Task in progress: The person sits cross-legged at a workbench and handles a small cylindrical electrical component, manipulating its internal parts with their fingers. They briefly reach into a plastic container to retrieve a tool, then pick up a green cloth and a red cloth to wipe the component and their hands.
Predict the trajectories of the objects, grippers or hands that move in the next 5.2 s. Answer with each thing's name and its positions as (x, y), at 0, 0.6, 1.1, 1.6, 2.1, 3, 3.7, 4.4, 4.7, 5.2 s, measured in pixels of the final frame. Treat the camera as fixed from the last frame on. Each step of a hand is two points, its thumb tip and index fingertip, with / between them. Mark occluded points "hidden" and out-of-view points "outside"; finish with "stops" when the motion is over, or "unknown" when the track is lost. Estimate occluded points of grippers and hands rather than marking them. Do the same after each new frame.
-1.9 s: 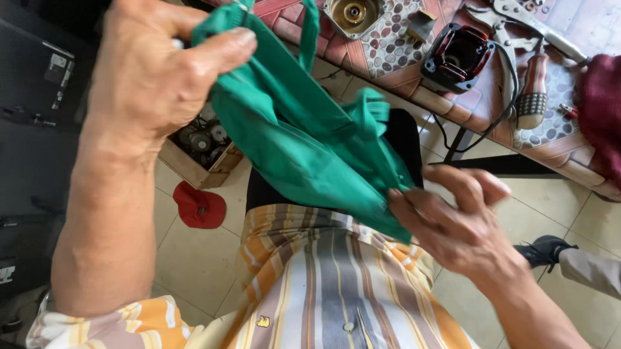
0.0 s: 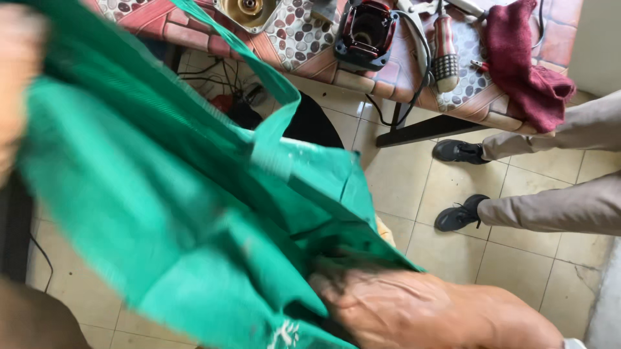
green fabric tote bag: (209, 204) (284, 190) (296, 185) (306, 170) (331, 168) (324, 182) (337, 185) (352, 197) (371, 190) (340, 195)
left hand: (29, 48)/(41, 26) (246, 226)/(257, 216) (277, 204)/(291, 165) (281, 192)/(291, 159) (284, 201)/(276, 196) (293, 206)/(305, 187) (331, 162)/(296, 108) (305, 229)/(351, 221) (307, 234)/(326, 232) (260, 214)/(263, 214)
right hand: (336, 292)/(345, 283) (283, 263)/(262, 223) (309, 215)/(289, 184) (331, 194)/(323, 155) (356, 169)/(343, 127) (367, 225)/(350, 218) (379, 273)/(384, 266) (384, 269)/(368, 228) (399, 250)/(387, 194) (379, 281)/(367, 221)

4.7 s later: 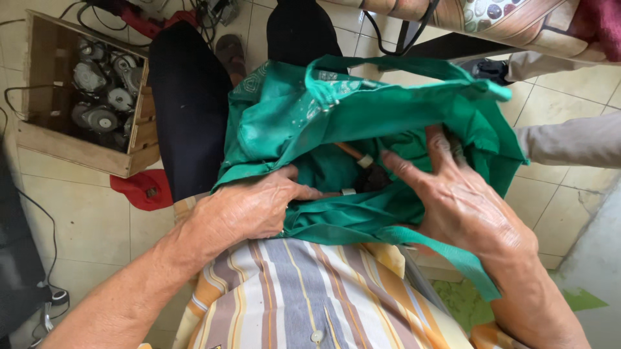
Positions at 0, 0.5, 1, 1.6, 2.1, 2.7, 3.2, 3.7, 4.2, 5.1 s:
green fabric tote bag: (364, 150) (322, 161) (301, 163) (314, 165) (310, 155) (313, 156) (268, 116) (251, 34) hidden hidden
small cylindrical motor rotor with shaft: hidden hidden hidden (201, 190) (163, 175) (143, 246) (140, 211) (131, 188) hidden hidden
left hand: (287, 204)/(310, 198) (224, 189)/(230, 187) (188, 183)/(189, 199) (209, 228)/(233, 160) (182, 206)/(195, 142) (158, 275)/(180, 196) (141, 220)/(152, 180) (133, 182)/(150, 164) unknown
right hand: (394, 227)/(382, 158) (367, 265)/(357, 190) (377, 247)/(380, 170) (357, 209)/(372, 171) (341, 204)/(360, 159) (352, 241)/(373, 162) (292, 131)/(316, 131) (272, 25)/(278, 30) (281, 47)/(273, 46) (9, 118)/(86, 99)

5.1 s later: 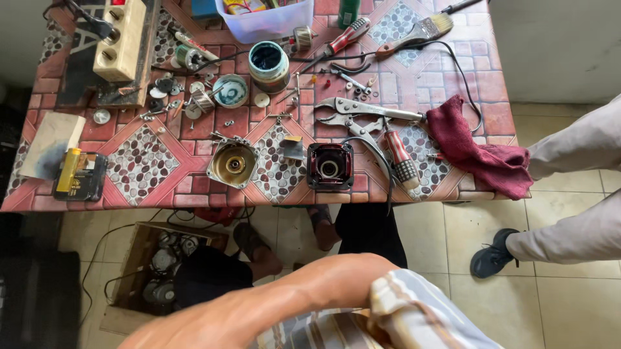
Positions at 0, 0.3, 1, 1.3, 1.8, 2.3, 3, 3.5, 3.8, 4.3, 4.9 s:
small cylindrical motor rotor with shaft: hidden hidden (262, 313) (268, 306) (99, 205) hidden hidden hidden hidden hidden outside
right hand: (181, 315)/(210, 295) (276, 284)/(269, 284) (302, 266)/(303, 266) (304, 266)/(305, 264) unknown

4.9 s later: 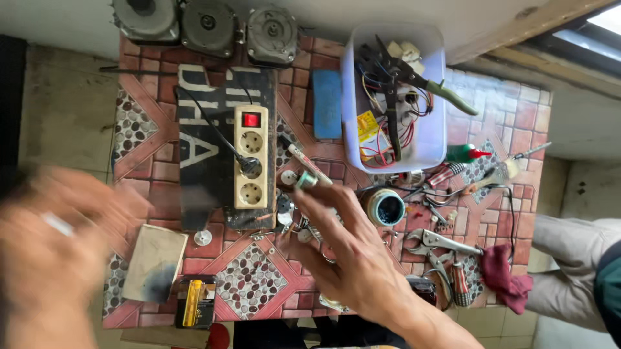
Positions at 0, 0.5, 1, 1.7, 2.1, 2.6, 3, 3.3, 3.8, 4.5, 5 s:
small cylindrical motor rotor with shaft: (56, 227) (340, 304) (400, 343) outside outside outside outside outside outside outside outside
small flat grey scraping strip: hidden (364, 284) (438, 342) outside outside outside outside outside outside outside outside
left hand: (141, 196)/(120, 210) (375, 308)/(366, 302) outside/(407, 335) outside outside outside outside outside outside outside outside
right hand: (290, 252)/(296, 197) (382, 317)/(374, 289) outside/(443, 342) outside outside outside outside outside outside outside outside

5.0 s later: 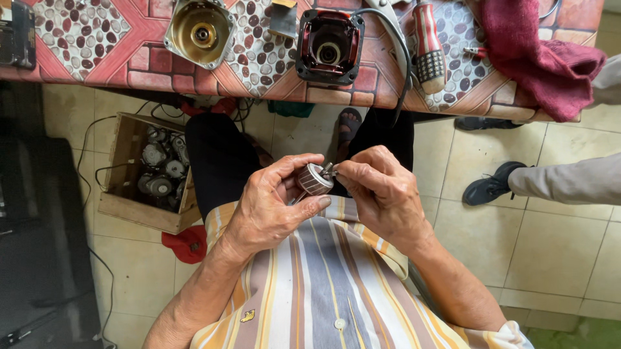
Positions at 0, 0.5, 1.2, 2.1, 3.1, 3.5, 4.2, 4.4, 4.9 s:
small cylindrical motor rotor with shaft: (314, 179) (308, 189) (306, 188) (303, 182) (302, 183) (301, 181) (298, 180) stops
small flat grey scraping strip: (331, 172) (326, 175) (320, 182) (320, 171) (321, 169) (322, 169) (316, 171) stops
left hand: (329, 207)/(323, 166) (315, 208)/(314, 178) (318, 211)/(311, 176) (320, 206)/(300, 168) (317, 206)/(303, 170) (316, 202)/(300, 166) (312, 198)/(294, 165) stops
right hand: (342, 174)/(339, 176) (340, 177)/(331, 178) (338, 181)/(324, 183) (334, 170)/(325, 172) (333, 169)/(322, 167) (332, 173)/(321, 171) (330, 174)/(320, 173) stops

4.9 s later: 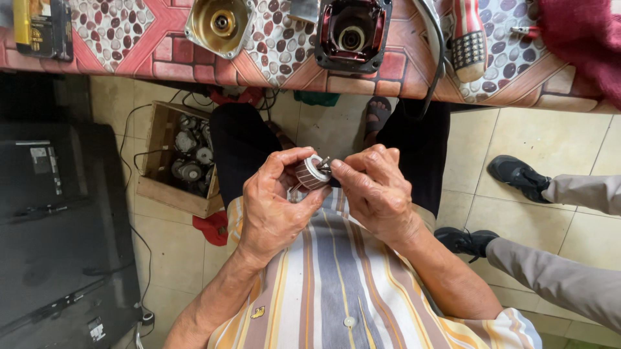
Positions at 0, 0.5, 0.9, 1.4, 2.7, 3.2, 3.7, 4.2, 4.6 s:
left hand: (332, 192)/(311, 158) (328, 189)/(309, 155) (327, 190)/(310, 152) (329, 191)/(312, 154) (325, 189)/(310, 160) (325, 188)/(307, 164) (324, 184)/(307, 166) (324, 182)/(308, 169) (318, 180)/(311, 173)
right hand: (342, 173)/(331, 173) (341, 172)/(330, 172) (341, 163)/(337, 158) (339, 170)/(329, 168) (337, 174)/(328, 171) (342, 170)/(336, 166) (334, 172)/(329, 170) stops

